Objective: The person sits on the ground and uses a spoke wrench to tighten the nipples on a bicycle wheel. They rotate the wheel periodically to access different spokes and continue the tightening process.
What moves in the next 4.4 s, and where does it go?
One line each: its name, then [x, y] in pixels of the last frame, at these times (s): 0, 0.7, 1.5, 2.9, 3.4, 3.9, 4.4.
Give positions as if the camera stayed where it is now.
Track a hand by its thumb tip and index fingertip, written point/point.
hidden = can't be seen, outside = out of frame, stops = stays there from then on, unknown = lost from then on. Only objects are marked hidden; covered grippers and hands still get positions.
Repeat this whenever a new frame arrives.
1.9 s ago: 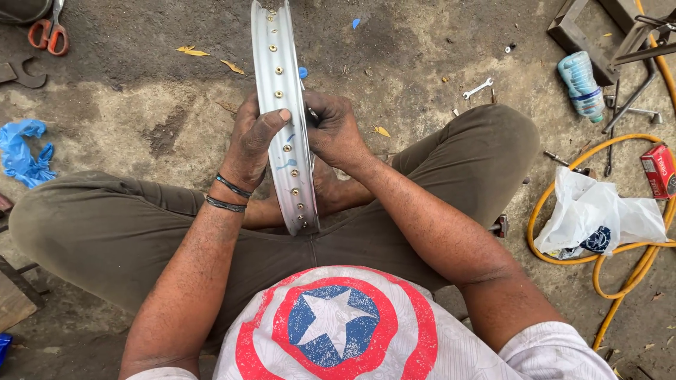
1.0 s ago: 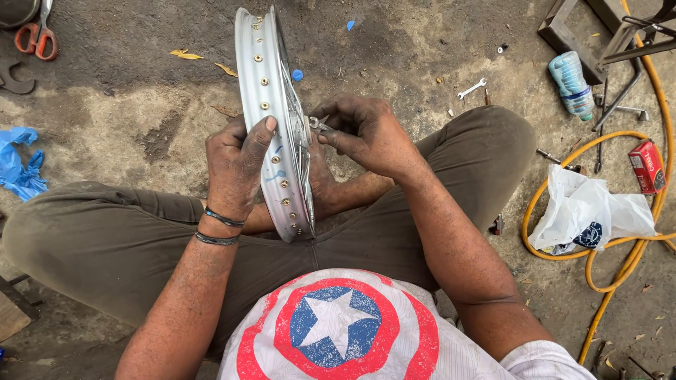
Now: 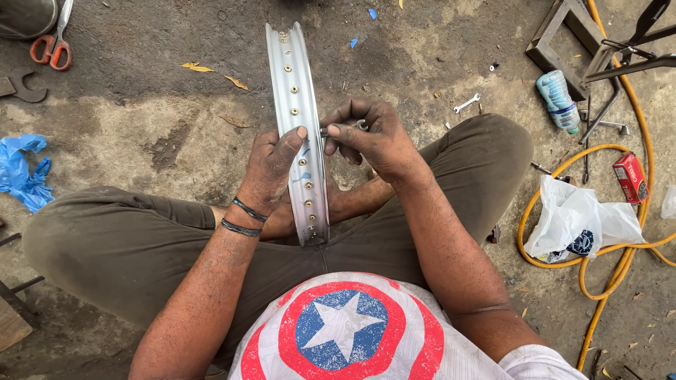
small metal spoke wrench: [343, 128] [343, 113] [318, 95] [336, 152] [329, 157] [337, 128] [330, 93]
left hand: [300, 133]/[313, 136] [301, 129]/[313, 139] [297, 127]/[311, 127] [295, 129]/[313, 128] [287, 130]/[306, 126] [291, 131]/[306, 125] [296, 129]/[311, 124]
right hand: [332, 124]/[331, 120] [339, 114]/[339, 112] [313, 100]/[312, 103] [327, 145]/[327, 142] [320, 150]/[321, 148] [322, 126]/[326, 128] [315, 106]/[317, 107]

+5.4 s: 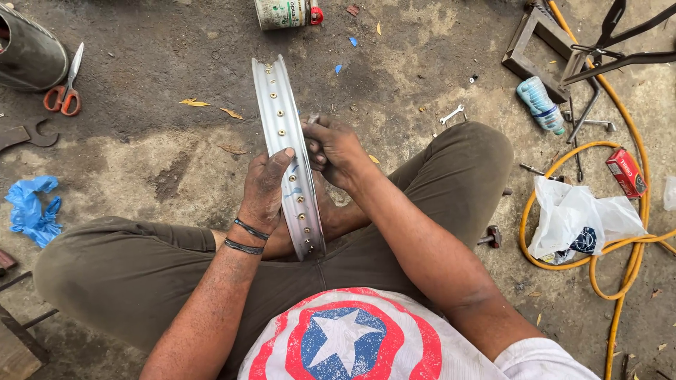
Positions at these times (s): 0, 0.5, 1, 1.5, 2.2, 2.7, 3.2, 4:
silver spoked wheel: [289, 156] [295, 155] [329, 142] [349, 143] stops
small metal spoke wrench: [311, 125] [325, 173] [377, 81] [403, 77] [402, 70] [405, 70] [411, 67] [410, 68]
left hand: [288, 154]/[303, 152] [297, 161]/[293, 155] [339, 150]/[344, 154] [385, 147]/[392, 152] [386, 145]/[389, 158] [387, 151]/[396, 148] [394, 167]/[399, 150] [393, 167]/[399, 145]
right hand: [305, 127]/[307, 131] [319, 175]/[314, 168] [380, 96]/[378, 104] [388, 76]/[399, 88] [389, 75]/[399, 88] [393, 74]/[402, 87] [398, 72]/[405, 84] [398, 72]/[402, 83]

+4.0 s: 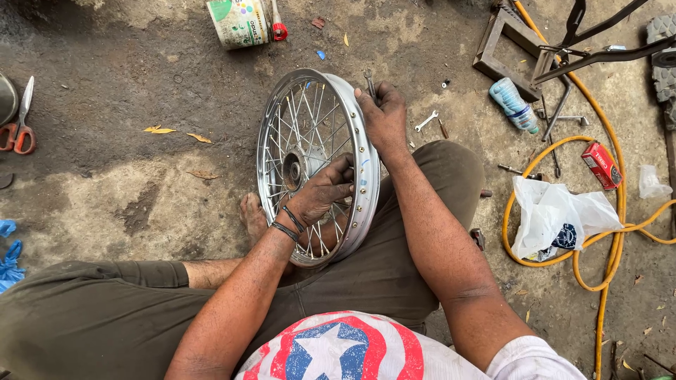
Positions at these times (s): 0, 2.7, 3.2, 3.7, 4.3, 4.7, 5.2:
silver spoked wheel: [317, 167] [303, 171] [316, 163] stops
left hand: [361, 188]/[366, 164] [361, 203]/[359, 199] [366, 202]/[365, 196] [370, 180]/[378, 175] [365, 180]/[376, 183] [364, 180]/[374, 184] [359, 184]/[368, 189]

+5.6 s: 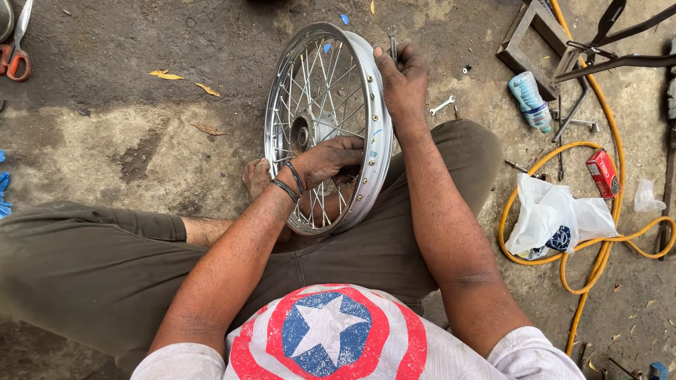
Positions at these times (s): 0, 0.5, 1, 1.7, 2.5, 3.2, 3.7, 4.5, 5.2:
silver spoked wheel: [326, 130] [331, 136] [195, 149] [203, 142] [200, 144] [192, 151] [208, 156] stops
small metal spoke wrench: [393, 45] [390, 54] [262, 131] [207, 171] [207, 189] [210, 187] [224, 195] [229, 161] [228, 174]
left hand: [369, 155]/[376, 161] [366, 157]/[372, 167] [169, 184]/[197, 169] [174, 188]/[184, 173] [173, 194]/[187, 175] [175, 188]/[192, 173] [183, 186]/[193, 170] [188, 182]/[203, 168] [188, 186]/[201, 168]
right hand: [379, 51]/[385, 63] [378, 51]/[381, 62] [277, 135]/[273, 129] [214, 174]/[224, 170] [212, 204]/[218, 194] [213, 194]/[224, 186] [230, 191]/[239, 187] [226, 159]/[234, 158] [236, 175]/[243, 167]

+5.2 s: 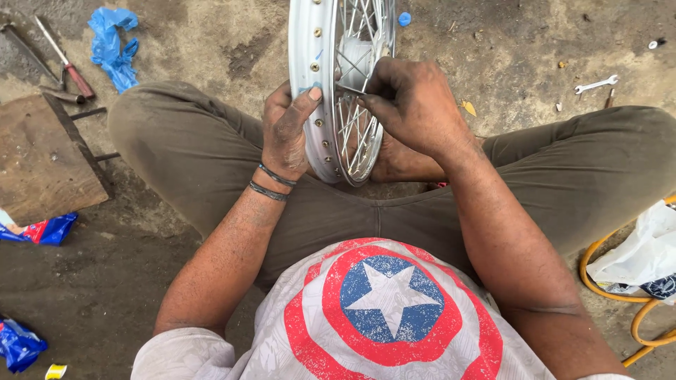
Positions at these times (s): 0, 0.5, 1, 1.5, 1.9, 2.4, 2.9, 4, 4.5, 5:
silver spoked wheel: [342, 69] [342, 65] [342, 63] [340, 64] [342, 66] [352, 61] [364, 76] [358, 81] stops
small metal spoke wrench: [354, 92] [341, 113] [348, 97] [342, 119] [344, 109] [334, 80] [368, 66] [333, 76] stops
left hand: [314, 93]/[328, 77] [312, 91]/[328, 77] [314, 91]/[328, 76] [313, 91]/[325, 76] [315, 93]/[328, 82] [289, 80]/[300, 69] [334, 113]/[343, 120] [292, 80]/[308, 81] [294, 81]/[308, 83] [296, 80]/[307, 75]
right hand: [362, 96]/[372, 89] [349, 120]/[358, 112] [350, 103]/[367, 99] [340, 125]/[352, 122] [348, 117]/[361, 113] [347, 94]/[345, 80] [366, 69]/[373, 77] [328, 89]/[336, 87] [327, 84]/[333, 84] [332, 86]/[342, 89]

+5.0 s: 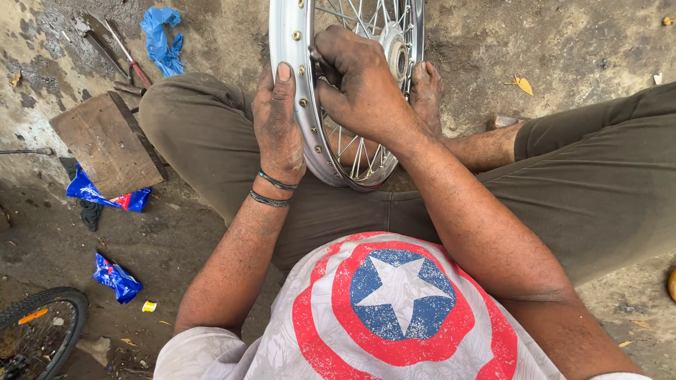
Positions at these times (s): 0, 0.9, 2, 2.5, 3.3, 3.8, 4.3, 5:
silver spoked wheel: [349, 63] [346, 63] [347, 54] [349, 58] [347, 51] [354, 57] [349, 52] [368, 46]
small metal spoke wrench: [318, 61] [344, 71] outside outside [373, 89] [377, 96] [379, 93] [399, 66]
left hand: [280, 69]/[301, 61] [305, 65]/[344, 58] [320, 47]/[350, 39] [324, 47]/[358, 40] [319, 54]/[364, 36] [319, 56]/[362, 37] [316, 52]/[359, 30] [349, 64]/[354, 57]
right hand: [324, 71]/[332, 74] [353, 79]/[351, 69] outside outside [372, 89]/[375, 85] [374, 91]/[378, 82] [371, 80]/[376, 76] [406, 73]/[404, 58]

